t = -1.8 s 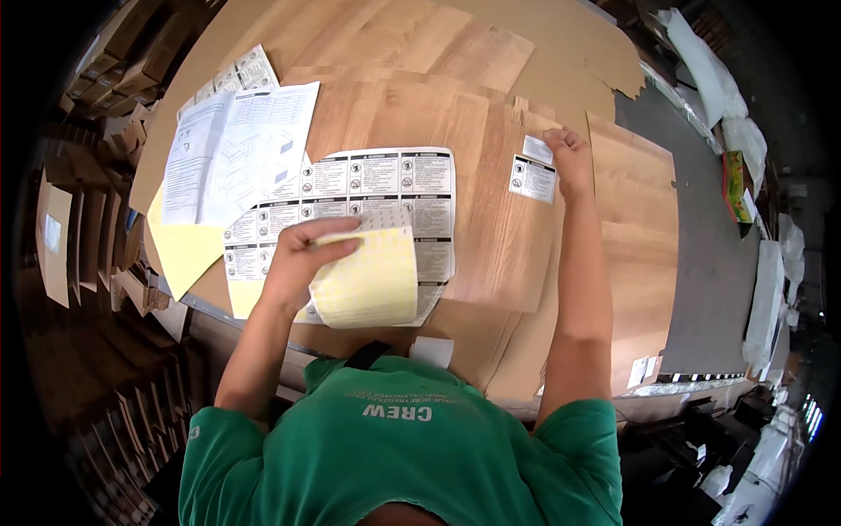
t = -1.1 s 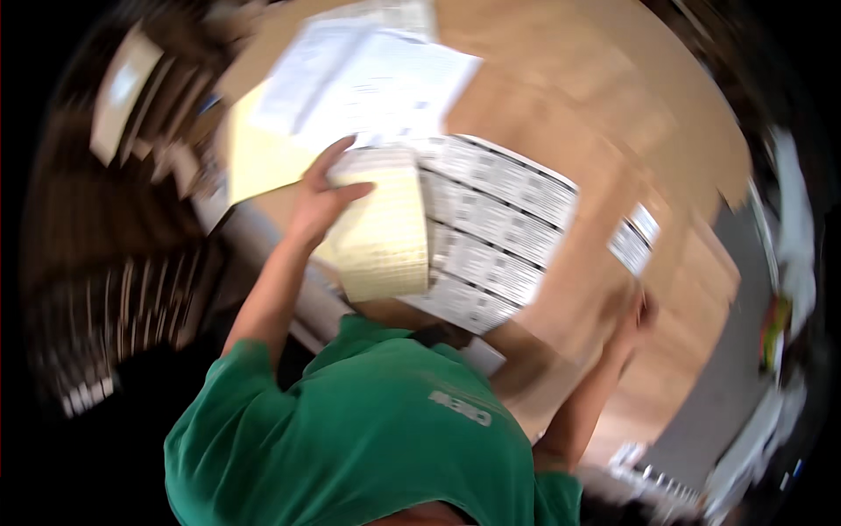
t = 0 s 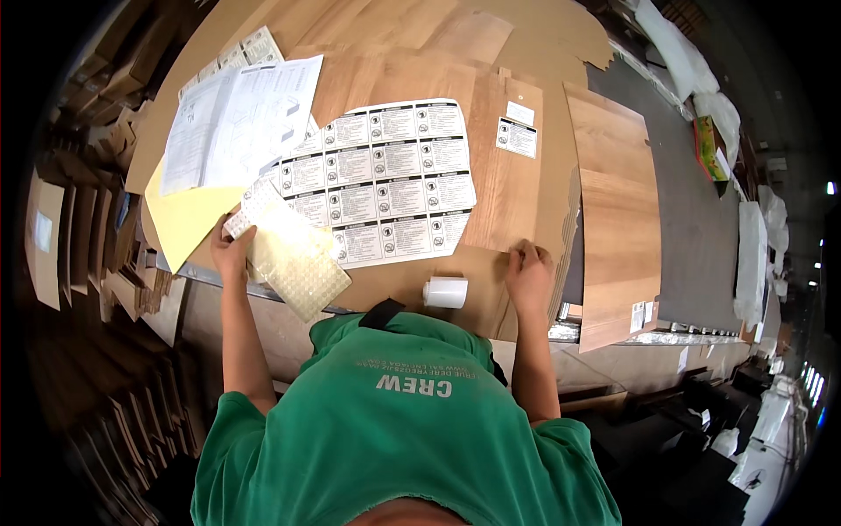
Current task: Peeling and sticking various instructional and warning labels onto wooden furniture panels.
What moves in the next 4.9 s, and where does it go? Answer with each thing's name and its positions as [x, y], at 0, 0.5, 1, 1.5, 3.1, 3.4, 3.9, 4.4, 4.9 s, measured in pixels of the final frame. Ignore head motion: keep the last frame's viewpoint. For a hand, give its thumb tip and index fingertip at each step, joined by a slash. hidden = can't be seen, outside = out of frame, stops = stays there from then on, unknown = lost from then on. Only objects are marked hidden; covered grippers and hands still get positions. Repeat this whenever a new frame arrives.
yellow sheet of small round stickers: [289, 252] [286, 250] [288, 257] [280, 248] [366, 213] [373, 206] [354, 219] [354, 214] [337, 222]
wooden panel with labels: [401, 145] [401, 145] [372, 162] [371, 175] stops
tiny round sticker: hidden hidden hidden hidden hidden [415, 180] [534, 99] [526, 100] hidden
left hand: [252, 230]/[228, 214] [252, 229]/[242, 222] [253, 235]/[245, 225] [247, 221]/[241, 209] [356, 201]/[357, 171] [366, 190]/[366, 164] [350, 188]/[349, 166] [354, 176]/[352, 157] [326, 185]/[306, 148]
right hand: [515, 253]/[522, 245] [503, 279]/[514, 272] [482, 295]/[476, 306] [526, 259]/[524, 260] [414, 191]/[415, 179] [420, 183]/[422, 179] [533, 100]/[531, 99] [526, 99]/[527, 102] [553, 174]/[552, 173]

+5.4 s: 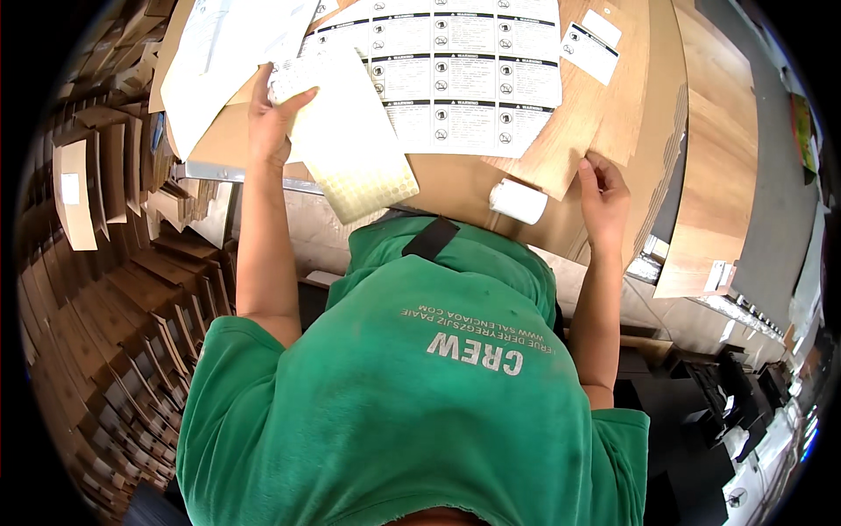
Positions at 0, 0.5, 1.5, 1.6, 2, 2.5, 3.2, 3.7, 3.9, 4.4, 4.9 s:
yellow sheet of small round stickers: [344, 134] [338, 117] stops
roll of white labels: [518, 201] [516, 191] [518, 168] [517, 166] [517, 165] [498, 156] [492, 160] [493, 163] [493, 155] [504, 170] [478, 181]
small white text label: hidden hidden hidden hidden [535, 154] [656, 8] outside stops
left hand: [314, 94]/[276, 69] [462, 172]/[475, 131] [504, 173]/[524, 148] [504, 169]/[524, 143] [519, 137]/[523, 151] [489, 101]/[501, 127] [477, 117]/[493, 137] [483, 124]/[493, 142] [484, 114]/[495, 131] [518, 143]/[521, 142] [373, 127]/[368, 115]
right hand: [587, 162]/[587, 161] [524, 211]/[543, 182] [545, 168]/[551, 153] [537, 172]/[543, 157] [535, 172]/[539, 165] [651, 17]/[654, 15] [623, 4]/[628, 2] [625, 13]/[644, 19] [639, 10]/[649, 23] [647, 18]/[634, 17] [530, 194]/[549, 158]

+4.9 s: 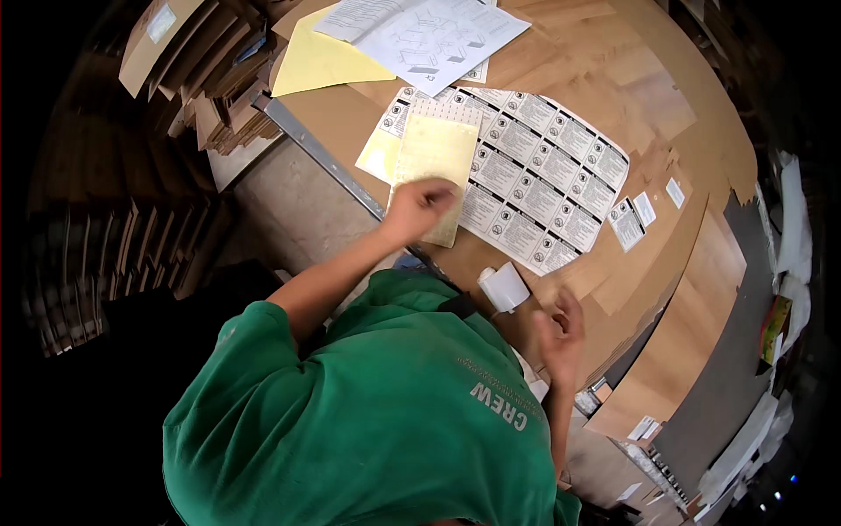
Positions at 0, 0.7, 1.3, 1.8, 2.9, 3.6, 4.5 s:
yellow sheet of small round stickers: [434, 164] [422, 174] [427, 184] [427, 184] [418, 181] [419, 191] [420, 205]
large sheet of warning labels: [510, 174] [510, 174] [510, 174] [510, 174] [500, 182] [572, 177] [580, 250]
roll of white labels: [503, 287] [631, 346] [648, 354] stops
left hand: [454, 201]/[455, 188] [422, 144]/[397, 106] [398, 103]/[376, 88] [412, 81]/[387, 76] [412, 138]/[381, 109] [403, 151]/[380, 103] [548, 183]/[577, 153]
right hand: [537, 315]/[562, 295] [627, 357]/[636, 342] [604, 297]/[620, 282] [562, 300]/[572, 301] [576, 242]/[590, 235] [691, 221]/[691, 202] [688, 302]/[690, 286]

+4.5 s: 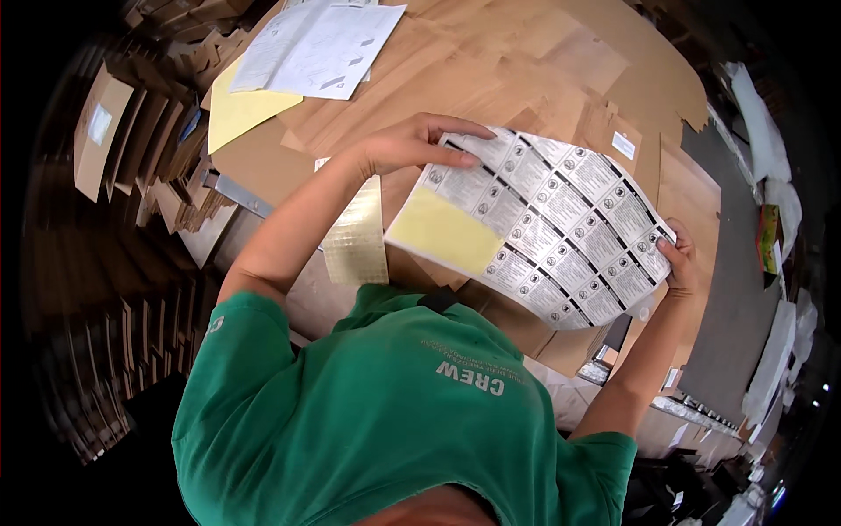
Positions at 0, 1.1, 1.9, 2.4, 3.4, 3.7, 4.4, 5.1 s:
large sheet of warning labels: [532, 226] [496, 224] [505, 231] [498, 236] [501, 251] [500, 250] [487, 235] [497, 229]
single warning label: hidden hidden hidden hidden hidden hidden [587, 193] [612, 182]
left hand: [467, 175]/[492, 136] [487, 183]/[511, 141] [479, 189]/[508, 156] [491, 197]/[521, 160] [487, 168]/[517, 134] [486, 169]/[514, 137] [440, 146]/[444, 136] [602, 171]/[596, 173]
right hand: [660, 242]/[658, 225] [546, 176]/[560, 158] [539, 195]/[533, 171] [540, 186]/[541, 168] [510, 163]/[514, 152] [510, 168]/[511, 159] [603, 166]/[613, 160] [623, 183]/[620, 182]

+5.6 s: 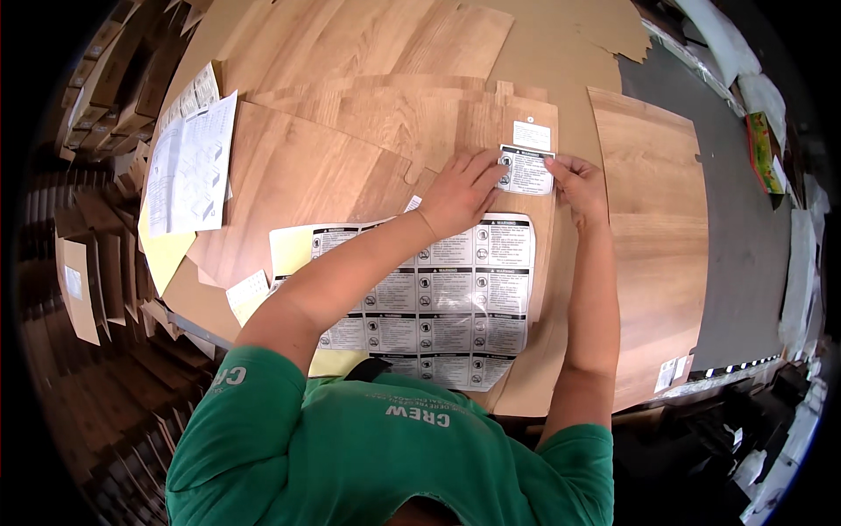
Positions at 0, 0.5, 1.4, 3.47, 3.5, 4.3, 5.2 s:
large sheet of warning labels: [410, 300] [410, 300] [410, 300] [317, 282] [318, 285] [291, 280] [312, 268]
wooden panel with labels: [342, 210] [342, 210] [342, 210] [342, 210] [342, 210] [318, 210] [385, 205]
single warning label: [526, 171] [527, 171] [514, 190] stops
left hand: [495, 190]/[505, 167] [512, 206]/[520, 174] [499, 212]/[507, 191] [252, 340]/[250, 327] [252, 346]/[250, 334] [240, 373]/[242, 351] [255, 362]/[251, 336]
right hand: [545, 164]/[547, 167] [544, 159]/[546, 162] [579, 167]/[565, 172] [439, 309]/[436, 296] [442, 305]/[438, 294] [394, 318]/[395, 318] [531, 288]/[535, 288]

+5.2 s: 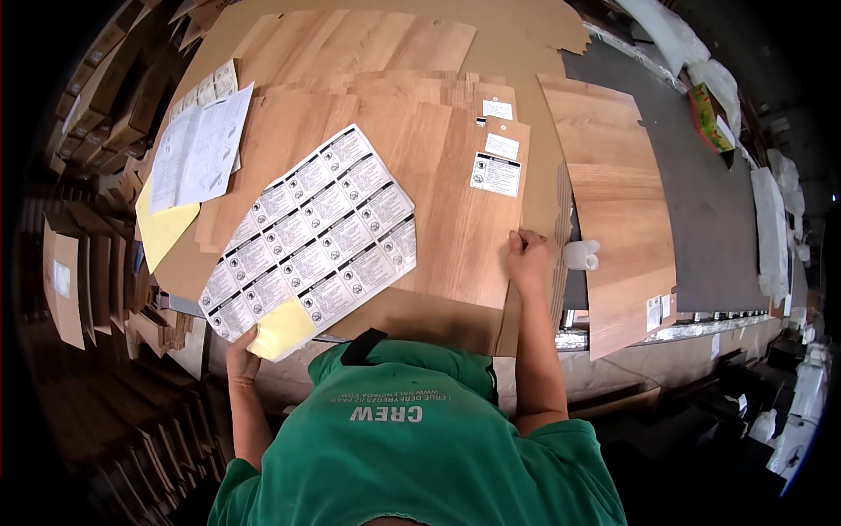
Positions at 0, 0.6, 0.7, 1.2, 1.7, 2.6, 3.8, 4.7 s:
large sheet of warning labels: [310, 243] [308, 241] [306, 241] [306, 242] [304, 242] [304, 243] [294, 254] hidden
wooden panel with labels: [374, 191] [378, 203] [376, 204] [375, 206] [375, 207] [373, 209] [374, 226] [378, 228]
left hand: [254, 328]/[249, 307] [250, 328]/[246, 307] [249, 329]/[245, 309] [253, 327]/[249, 312] [253, 329]/[250, 314] [254, 331]/[250, 315] [237, 324]/[244, 318] unknown
right hand: [512, 235]/[516, 237] [514, 259]/[511, 261] [511, 261]/[509, 262] [507, 264]/[505, 266] [506, 265]/[506, 266] [504, 267]/[503, 268] [502, 271]/[502, 274] [502, 273]/[503, 276]

